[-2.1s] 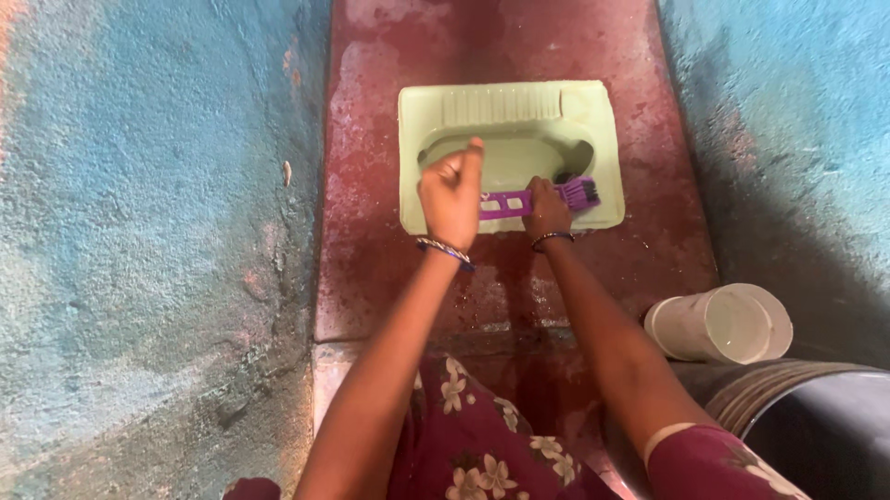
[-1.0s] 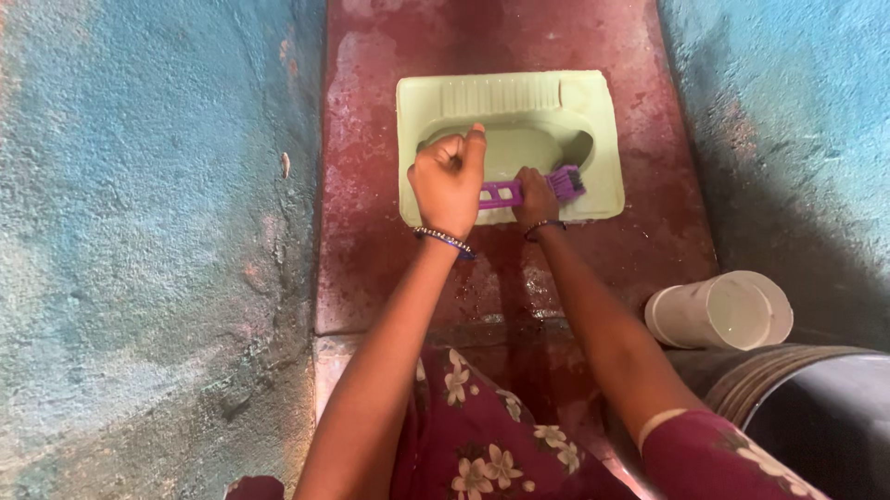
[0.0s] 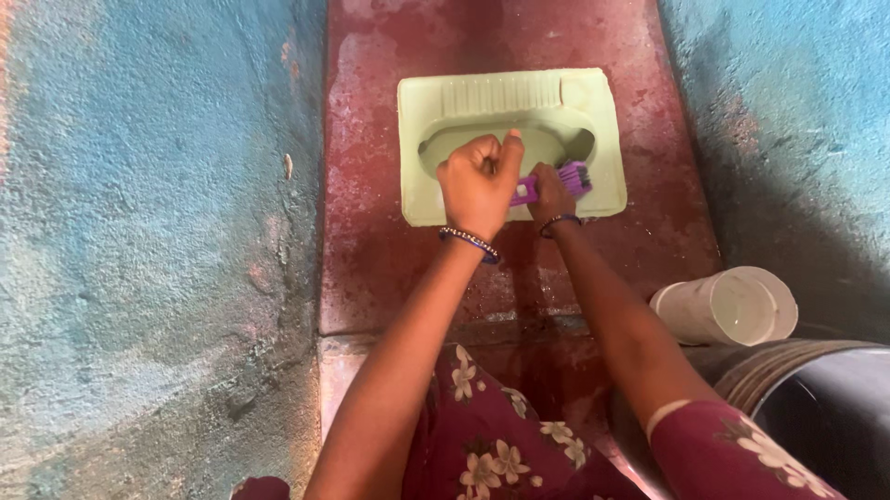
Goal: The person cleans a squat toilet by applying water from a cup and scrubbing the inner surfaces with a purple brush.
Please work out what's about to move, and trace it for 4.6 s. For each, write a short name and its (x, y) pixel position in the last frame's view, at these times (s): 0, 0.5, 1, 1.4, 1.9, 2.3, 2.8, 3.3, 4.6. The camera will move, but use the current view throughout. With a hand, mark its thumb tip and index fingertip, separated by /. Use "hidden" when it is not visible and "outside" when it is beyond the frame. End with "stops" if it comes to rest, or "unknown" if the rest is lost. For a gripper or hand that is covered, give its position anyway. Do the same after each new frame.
purple toilet brush: (526, 190) (531, 190) (534, 193) (528, 186) (516, 188) (524, 193) (547, 178) (538, 173) (536, 201)
left hand: (514, 130)/(498, 174) (522, 136)/(502, 175) (528, 135)/(505, 172) (515, 132)/(498, 170) (497, 119)/(486, 159) (502, 123)/(493, 160) (502, 115)/(488, 148) (495, 122)/(485, 152) (502, 109)/(485, 149)
right hand: (534, 189)/(534, 179) (530, 190)/(533, 179) (530, 193)/(535, 180) (528, 181)/(530, 177) (527, 189)/(525, 178) (526, 191)/(529, 184) (513, 188)/(517, 173) (506, 187)/(512, 173) (496, 202)/(508, 185)

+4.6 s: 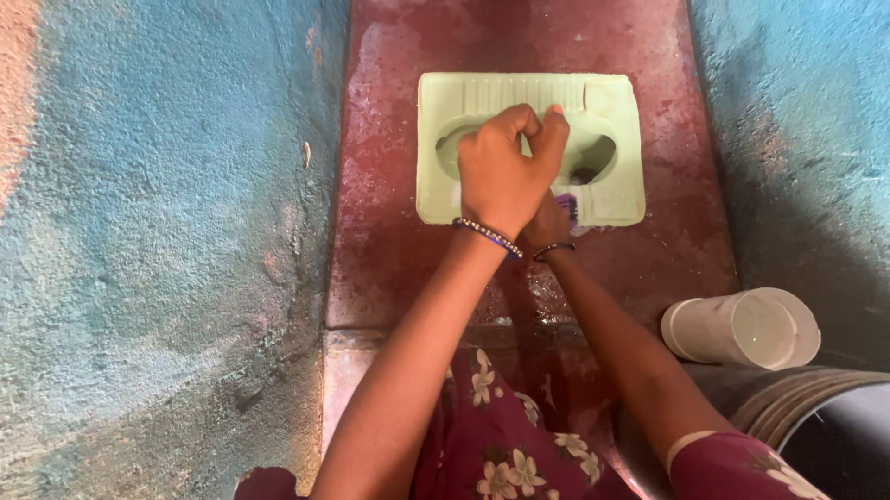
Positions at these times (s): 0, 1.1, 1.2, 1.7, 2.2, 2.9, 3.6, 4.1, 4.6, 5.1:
purple toilet brush: (565, 207) (568, 216) (568, 211) (567, 220) (569, 224) (547, 232) (540, 211) (540, 222) (519, 241) (538, 220)
left hand: (555, 112)/(531, 152) (550, 121)/(529, 157) (558, 124)/(536, 161) (553, 125)/(532, 162) (568, 172)/(543, 209) (527, 206)/(506, 242) (550, 211)/(533, 243) (539, 202)/(517, 237) (553, 209)/(530, 244) (526, 194)/(508, 229)
right hand: (516, 204)/(529, 188) (520, 209)/(529, 195) (520, 206)/(529, 191) (514, 217)/(525, 199) (508, 223)/(525, 205) (497, 226)/(504, 224) (516, 218)/(513, 230) (501, 221)/(501, 226) (502, 225)/(507, 215) (491, 234)/(494, 220)

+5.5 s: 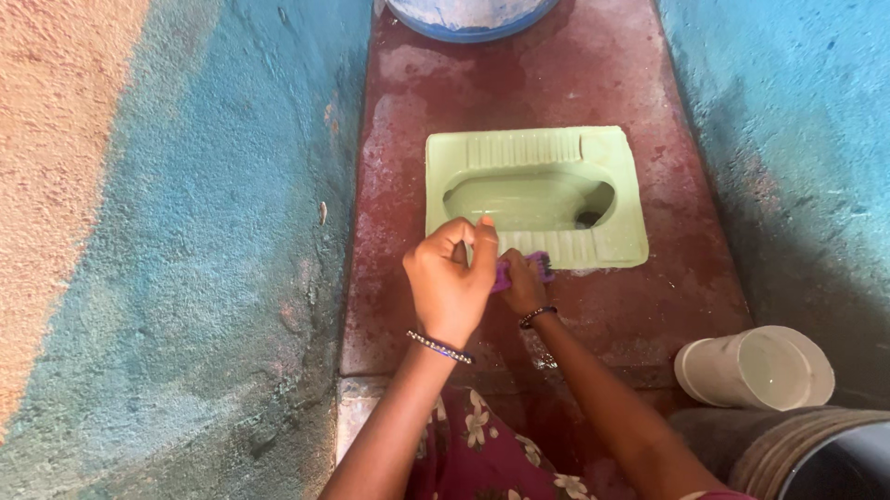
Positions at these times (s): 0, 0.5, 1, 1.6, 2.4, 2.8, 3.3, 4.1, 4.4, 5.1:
purple toilet brush: (502, 275) (488, 279) (484, 277) (503, 272) (520, 249) (515, 244) (512, 243) (482, 270) (480, 257) (498, 246)
left hand: (486, 224)/(476, 257) (468, 218)/(461, 251) (462, 209)/(455, 256) (479, 209)/(475, 253) (494, 222)/(481, 256) (492, 224)/(483, 257) (468, 214)/(461, 252) (458, 212)/(455, 247) (487, 220)/(479, 254) (450, 207)/(450, 242)
right hand: (493, 275)/(500, 260) (490, 277)/(495, 265) (487, 274)/(493, 261) (493, 267)/(497, 264) (482, 263)/(488, 253) (482, 258)/(484, 245) (478, 257)/(479, 244) (469, 271)/(476, 254) (465, 260)/(471, 245) (461, 262)/(465, 249)

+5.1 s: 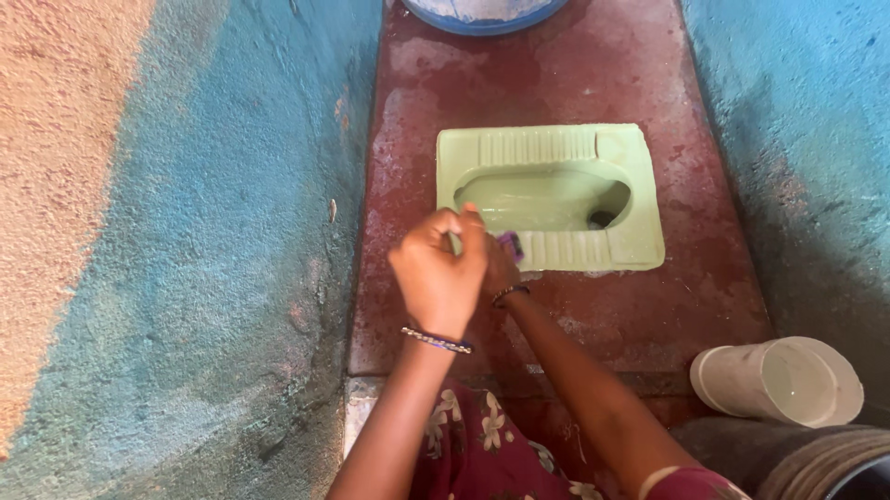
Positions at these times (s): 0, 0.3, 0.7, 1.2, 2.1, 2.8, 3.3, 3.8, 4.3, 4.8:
purple toilet brush: (509, 246) (504, 245) (496, 253) (487, 246) (428, 255) (409, 264) (412, 249) stops
left hand: (465, 207)/(464, 243) (461, 203)/(457, 246) (447, 200)/(442, 241) (444, 199)/(441, 235) (388, 246)/(394, 285) (346, 257)/(356, 295) (365, 244)/(370, 273) (367, 320)/(384, 323) (388, 274)/(398, 306) (370, 303)/(369, 304)
right hand: (469, 261)/(473, 247) (463, 260)/(469, 244) (458, 262)/(462, 246) (450, 259)/(459, 251) (437, 258)/(437, 242) (430, 262)/(429, 244) (429, 246)/(430, 228) (424, 240)/(423, 221) stops

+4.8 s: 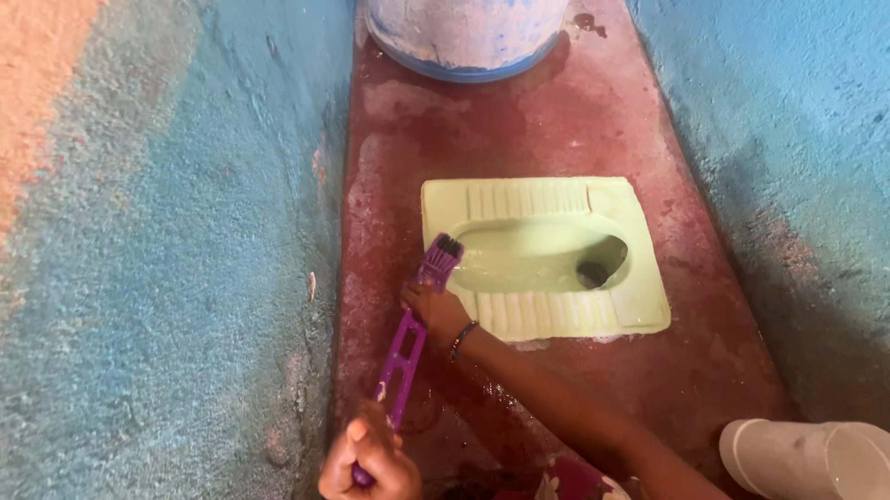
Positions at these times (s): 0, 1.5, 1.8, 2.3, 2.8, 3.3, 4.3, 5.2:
purple toilet brush: (407, 343) (420, 304) (421, 305) (419, 304) (412, 314) (419, 305) (430, 282) (449, 285)
left hand: (363, 430)/(362, 431) (378, 365)/(391, 383) (384, 386)/(399, 395) (396, 393)/(407, 399) (368, 400)/(384, 415) (401, 395)/(418, 400) (407, 346)/(418, 373) (419, 352)/(427, 378)
right hand: (416, 315)/(404, 294) (429, 284)/(417, 263) (426, 286)/(415, 268) (423, 283)/(410, 266) (418, 299)/(404, 283) (418, 286)/(406, 269) (439, 266)/(426, 239) (460, 277)/(449, 250)

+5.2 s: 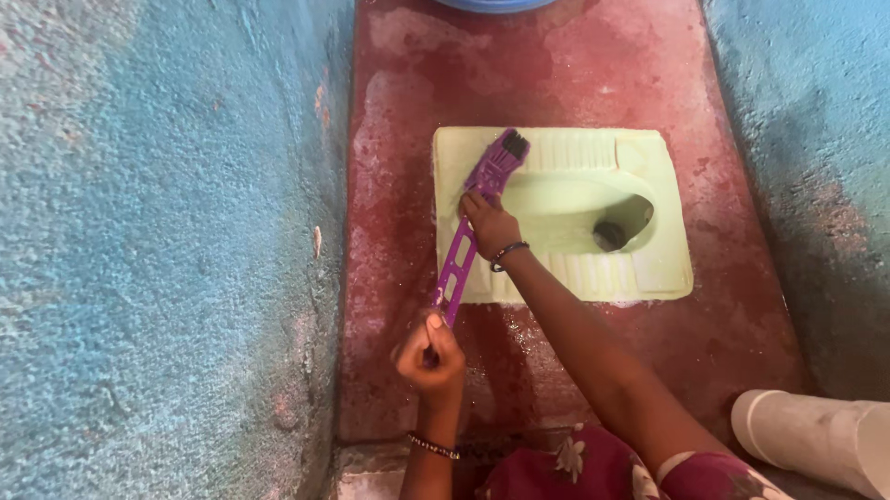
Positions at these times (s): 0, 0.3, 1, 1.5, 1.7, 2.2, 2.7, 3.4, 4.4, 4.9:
purple toilet brush: (464, 240) (480, 240) (480, 220) (510, 232) (507, 228) (519, 215) (527, 208) (548, 222) (555, 202) (578, 224)
left hand: (432, 314)/(440, 342) (469, 318)/(471, 342) (453, 269)/(457, 305) (491, 278)/(487, 309) (482, 268)/(478, 302) (524, 275)/(513, 308) (532, 257)/(520, 289) (552, 269)/(534, 301) (545, 248)/(533, 280) (574, 276)/(559, 307)
right hand: (473, 233)/(463, 202) (483, 231)/(473, 211) (486, 210)/(480, 186) (506, 219)/(506, 207) (508, 217)/(506, 203) (522, 202)/(511, 188) (528, 199)/(520, 185) (553, 209)/(545, 195) (564, 195)/(555, 179) (583, 215)/(578, 199)

